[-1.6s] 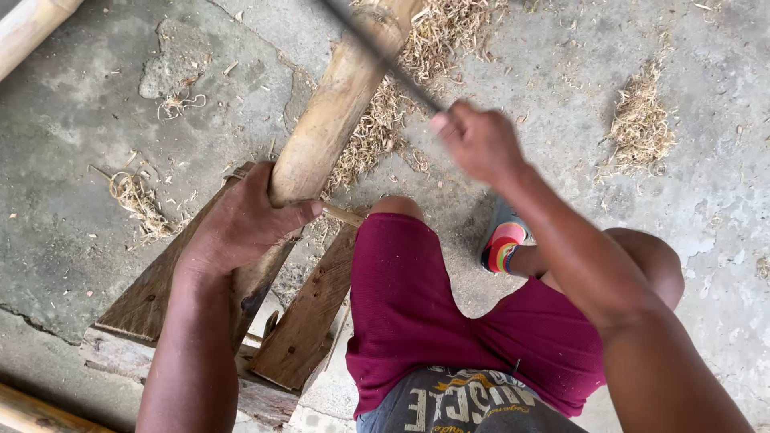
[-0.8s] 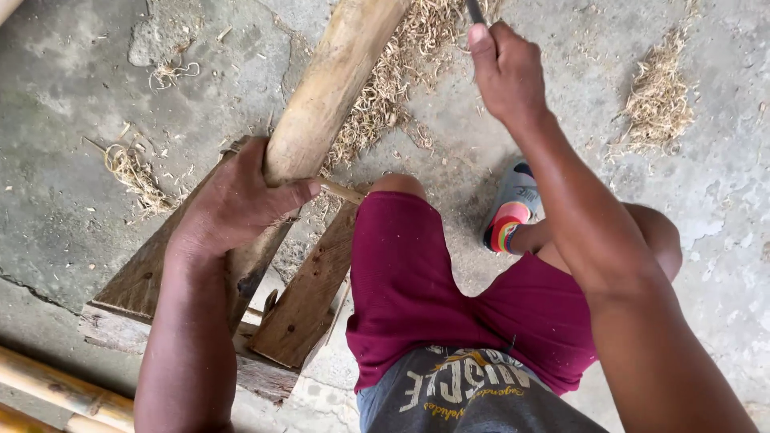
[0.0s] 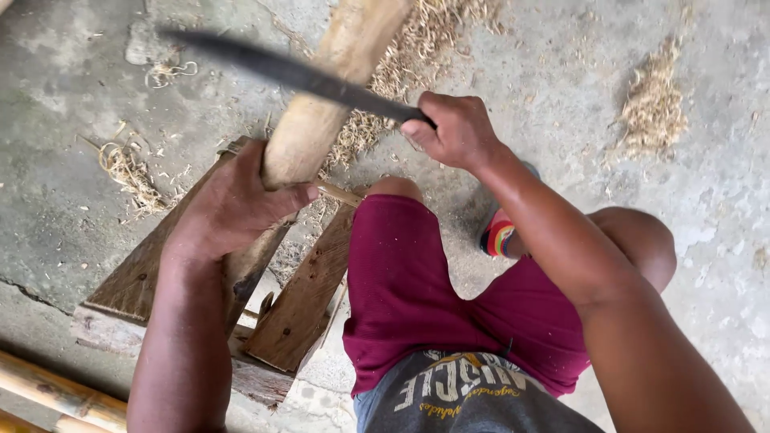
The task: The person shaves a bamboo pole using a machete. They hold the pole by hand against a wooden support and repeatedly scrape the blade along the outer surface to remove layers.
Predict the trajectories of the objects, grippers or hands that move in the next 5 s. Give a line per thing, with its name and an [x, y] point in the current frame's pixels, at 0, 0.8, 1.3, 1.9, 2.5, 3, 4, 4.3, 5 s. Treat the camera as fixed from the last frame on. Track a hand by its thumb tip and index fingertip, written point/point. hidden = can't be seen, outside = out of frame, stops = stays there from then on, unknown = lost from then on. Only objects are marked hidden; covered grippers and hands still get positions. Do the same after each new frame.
machete: [310, 81] [288, 138] [460, 26] [305, 112] outside [351, 23] [303, 133] [305, 155] [427, 14]
thick scraped bamboo pole: [303, 138] [295, 150] [300, 139] [293, 142] [291, 135] [287, 126] [295, 155] [298, 127] [299, 141]
left hand: [313, 189]/[290, 156] [317, 196]/[292, 142] [314, 190]/[283, 160] [307, 196]/[253, 162] [305, 192]/[254, 173] [303, 191]/[250, 164] [307, 195]/[263, 150] [311, 194]/[280, 161] [309, 197]/[258, 161]
right hand: [404, 126]/[423, 127] [406, 166]/[436, 164] [470, 61]/[480, 79] [391, 150]/[418, 155] [463, 56]/[469, 63] [415, 105]/[432, 116] [393, 154]/[424, 149] [394, 170]/[423, 162] [450, 66]/[458, 82]

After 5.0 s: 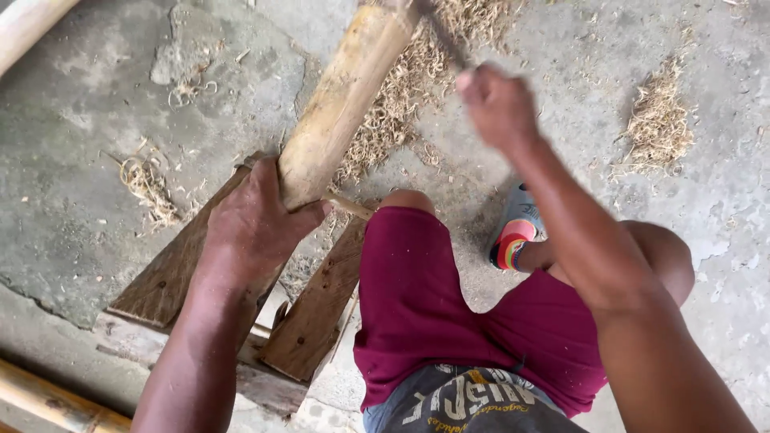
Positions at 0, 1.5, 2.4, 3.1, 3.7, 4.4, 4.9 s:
machete: [438, 30] [345, 83] [406, 27] [452, 32] [247, 77] [326, 171] [394, 44]
left hand: [325, 207]/[277, 173] [322, 211]/[281, 172] [332, 211]/[298, 185] [338, 210]/[293, 165] [337, 207]/[303, 167] [328, 211]/[319, 180] [331, 217]/[310, 181]
right hand: [461, 79]/[469, 94] [414, 147]/[429, 148] [428, 53]/[443, 72] [455, 55]/[447, 67] [372, 139]/[386, 148] [401, 199]/[431, 180] [434, 118]/[456, 130]

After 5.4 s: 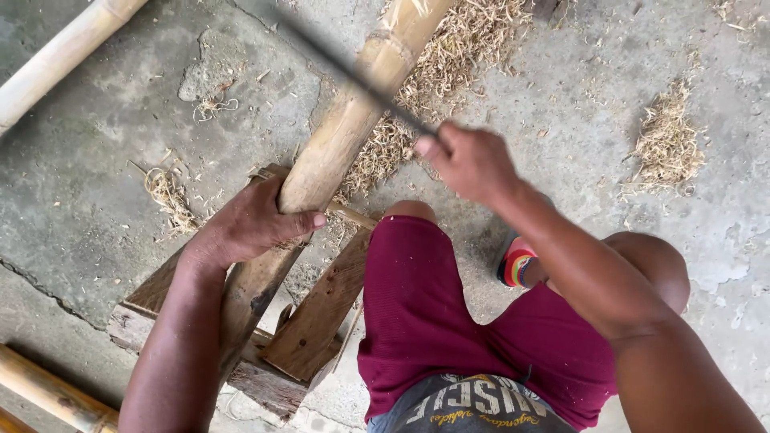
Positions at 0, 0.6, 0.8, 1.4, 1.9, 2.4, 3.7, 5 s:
machete: [367, 87] [343, 122] [374, 73] [318, 182] [368, 92] [414, 65] [521, 17] outside
thick scraped bamboo pole: [316, 172] [312, 176] [317, 174] [317, 159] [311, 178] [309, 171] [346, 144] [335, 151]
left hand: [326, 223]/[309, 186] [326, 224]/[308, 209] [327, 222]/[313, 200] [322, 217]/[323, 187] [326, 219]/[305, 199] [322, 215]/[303, 190] [349, 192]/[312, 154] [347, 197]/[298, 177]
right hand: [416, 151]/[440, 162] [414, 156]/[436, 166] [419, 143]/[444, 155] [399, 189]/[425, 191] [417, 135]/[438, 147] [442, 95]/[433, 109] [517, 47]/[529, 64] [485, 45]/[485, 68]

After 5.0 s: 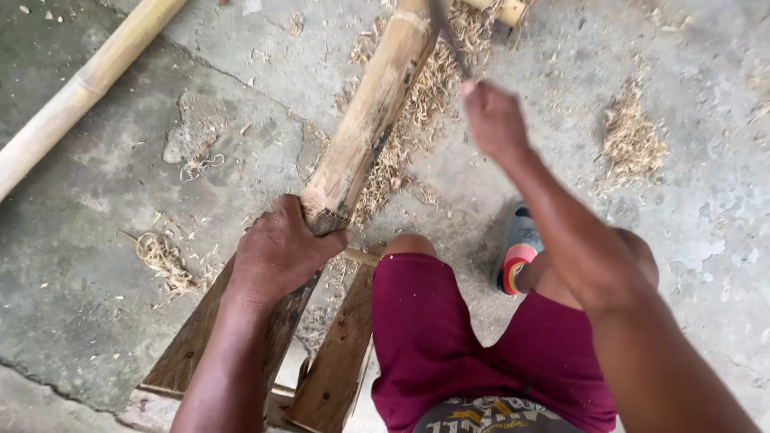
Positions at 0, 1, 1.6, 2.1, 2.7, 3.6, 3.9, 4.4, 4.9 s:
machete: [448, 34] [309, 175] [424, 70] [444, 67] [336, 182] [452, 79] [314, 213] [342, 180] [459, 97]
thick scraped bamboo pole: [333, 192] [323, 194] [327, 193] [330, 191] [336, 172] [319, 200] [327, 187] [329, 199] [330, 193]
left hand: [350, 235]/[297, 220] [338, 232]/[289, 217] [344, 238]/[293, 225] [343, 239]/[293, 223] [344, 237]/[292, 221] [336, 243]/[287, 232] [340, 247]/[296, 216] [343, 243]/[293, 229] [347, 235]/[296, 220]
right hand: [460, 87]/[460, 106] [401, 201]/[427, 195] [445, 114]/[452, 129] [460, 115]/[462, 133] [430, 183]/[444, 182] [466, 105]/[471, 127] [412, 204]/[424, 199] [439, 210]/[464, 208] [473, 121]/[476, 128]

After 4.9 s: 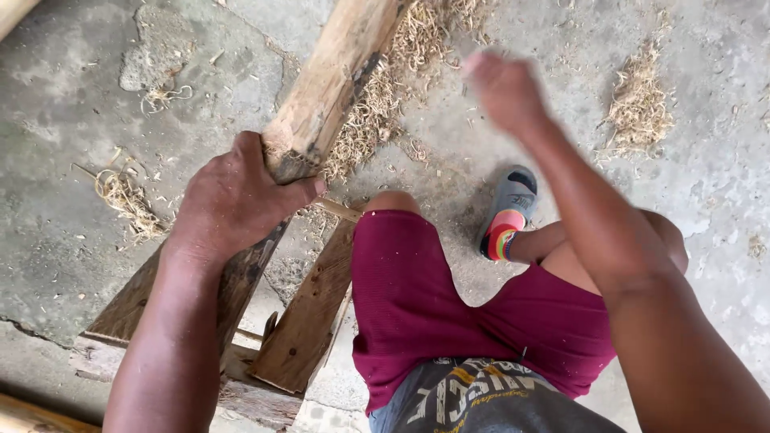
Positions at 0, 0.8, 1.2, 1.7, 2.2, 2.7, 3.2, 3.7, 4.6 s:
machete: [455, 30] [296, 167] [309, 109] [329, 85] [367, 51] [473, 5] [501, 3] [410, 26] [340, 61]
thick scraped bamboo pole: [301, 138] [291, 127] [289, 137] [290, 138] [290, 139] [289, 151] [296, 146] [302, 136] [292, 135]
right hand: [469, 60]/[472, 70] [402, 167]/[429, 164] [407, 133]/[434, 139] [424, 131]/[440, 131] [430, 103]/[434, 98] [476, 31]/[489, 54] [503, 24]/[500, 53] [425, 72]/[453, 89] [424, 106]/[451, 108]

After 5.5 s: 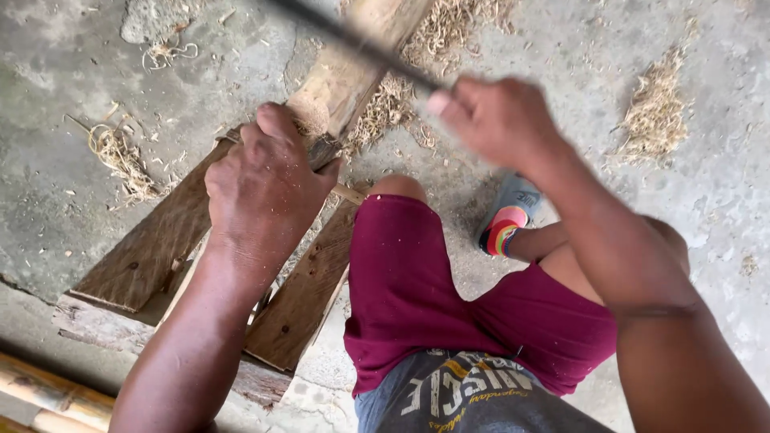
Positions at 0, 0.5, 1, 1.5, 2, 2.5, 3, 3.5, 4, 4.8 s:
machete: [361, 46] [347, 49] outside [363, 6] [327, 9] [431, 59] [520, 101] [528, 95] [504, 104] [233, 10]
thick scraped bamboo pole: [320, 111] [320, 106] [311, 112] [321, 105] [326, 107] [325, 109] [324, 108] [321, 100] [312, 104] [302, 91]
left hand: [341, 168]/[266, 132] [333, 168]/[259, 133] [334, 171]/[248, 121] [342, 165]/[259, 111] [345, 162]/[270, 122] [345, 169]/[276, 144] [338, 168]/[273, 142] [337, 165]/[269, 138] [329, 164]/[259, 138] [316, 156]/[255, 119]
right hand: [435, 109]/[467, 122] [430, 104]/[467, 108] [521, 16]/[535, 11] [416, 71]/[433, 84] [421, 74]/[439, 86] [462, 12]/[465, 25] outside/[481, 5] outside [442, 3]/[443, 32] [367, 76]/[379, 95]

